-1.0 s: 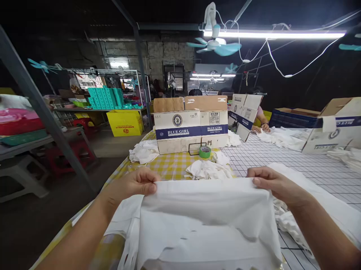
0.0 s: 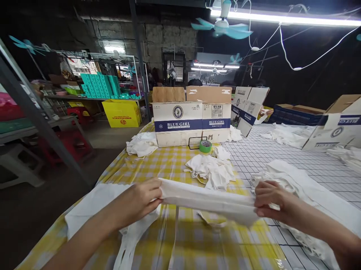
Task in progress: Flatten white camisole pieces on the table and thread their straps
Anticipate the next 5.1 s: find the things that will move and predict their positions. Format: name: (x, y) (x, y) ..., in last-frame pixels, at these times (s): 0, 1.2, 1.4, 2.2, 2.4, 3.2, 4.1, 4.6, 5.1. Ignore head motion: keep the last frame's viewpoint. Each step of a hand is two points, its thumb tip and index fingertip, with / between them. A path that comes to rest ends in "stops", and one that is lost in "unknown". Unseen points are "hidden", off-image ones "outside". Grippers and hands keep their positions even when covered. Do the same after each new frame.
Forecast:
white camisole with straps: (209, 204) (210, 207) (216, 212) outside outside (258, 255) (224, 256) (208, 228) (209, 225)
left hand: (160, 199)/(161, 204) (192, 213)/(185, 219) (212, 223)/(206, 238) (266, 260)/(281, 251) (279, 267)/(278, 257) unknown
right hand: (259, 213)/(265, 216) (225, 231)/(224, 228) (213, 238)/(213, 229) (289, 258)/(292, 263) (318, 243)/(325, 252) outside (325, 238)/(306, 217) (234, 200)/(233, 201) (235, 200)/(237, 203)

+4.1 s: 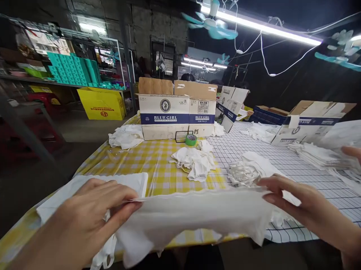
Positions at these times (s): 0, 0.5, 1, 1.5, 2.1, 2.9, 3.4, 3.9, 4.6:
white camisole with straps: (195, 216) (189, 209) (189, 207) (187, 197) (189, 202) (188, 204) (187, 201) (189, 200) (182, 200)
left hand: (136, 203)/(138, 197) (165, 187)/(168, 182) (166, 188)/(166, 183) (159, 182)/(162, 173) (156, 204)/(159, 194) (158, 197)/(160, 189) (156, 192)/(161, 188) (167, 208)/(169, 192) (208, 216)/(212, 200)
right hand: (265, 198)/(257, 186) (212, 185)/(211, 186) (213, 185)/(214, 188) (213, 179)/(211, 177) (223, 199)/(221, 194) (219, 187)/(220, 186) (215, 184)/(216, 183) (216, 198)/(215, 188) (230, 254)/(226, 251)

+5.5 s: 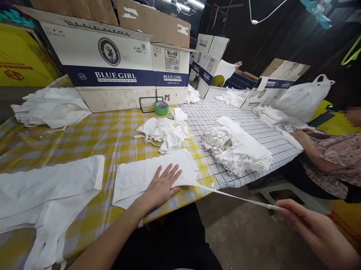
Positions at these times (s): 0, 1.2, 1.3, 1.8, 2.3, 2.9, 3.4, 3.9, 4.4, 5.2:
left hand: (179, 187)/(183, 171) (183, 181)/(184, 173) (178, 179)/(179, 175) (176, 175)/(179, 175) (177, 174)/(178, 175) (177, 174)/(177, 176) (176, 174)/(177, 176) (171, 177)/(179, 177) (166, 178)/(174, 172) (171, 182)/(179, 177)
right hand: (280, 213)/(275, 205) (206, 177)/(202, 176) (197, 177)/(195, 176) (184, 173)/(183, 174) (178, 173)/(176, 174) (179, 174)/(176, 175) (183, 182)/(181, 181) (198, 184)/(191, 180) (206, 212)/(206, 206) (179, 181)/(182, 183)

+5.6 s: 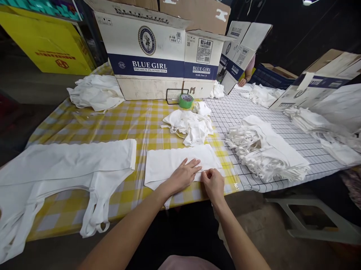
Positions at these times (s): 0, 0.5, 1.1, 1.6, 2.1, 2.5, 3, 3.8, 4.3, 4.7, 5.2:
white camisole with straps: (178, 165) (183, 166) (182, 171) (182, 171) (182, 172) (182, 172) (180, 179) (184, 181) (184, 174) (185, 171) (185, 170)
left hand: (196, 173)/(203, 168) (177, 168)/(184, 156) (168, 176)/(175, 164) unknown
right hand: (205, 171)/(205, 177) (185, 229)/(182, 221) (166, 218)/(163, 216) (201, 269)/(200, 267) unknown

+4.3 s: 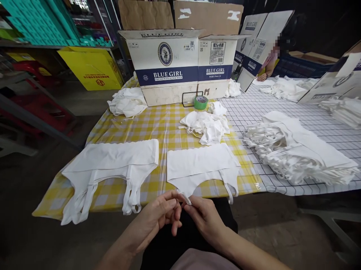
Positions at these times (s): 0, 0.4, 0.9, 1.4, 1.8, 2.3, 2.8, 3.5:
white camisole with straps: (202, 165) (202, 163) (202, 162) (201, 160) (200, 160) (198, 160) (197, 160) (197, 164)
left hand: (177, 200)/(185, 199) (188, 190)/(192, 197) (197, 193)/(193, 205) (193, 172)/(195, 173) (192, 168)/(192, 170) (192, 168)/(191, 171) (189, 168)/(189, 172) (182, 175)/(189, 172)
right hand: (186, 206)/(184, 214) (190, 202)/(189, 220) (197, 196)/(190, 192) (201, 170)/(197, 171) (198, 169)/(195, 169) (199, 169)/(196, 170) (196, 168)/(191, 169) (202, 222)/(198, 208)

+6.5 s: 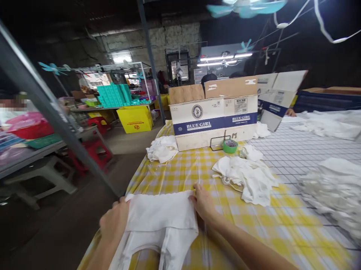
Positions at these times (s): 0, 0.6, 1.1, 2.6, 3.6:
white camisole with straps: (160, 218) (149, 212) stops
white camisole with straps: (246, 177) (248, 171) (271, 162) (292, 243) outside
left hand: (130, 202)/(124, 204) (208, 203)/(208, 193) (225, 170)/(219, 160) (281, 212)/(266, 216) outside
right hand: (197, 193)/(195, 189) (225, 161)/(228, 159) (269, 133)/(266, 138) (307, 199)/(292, 189) outside

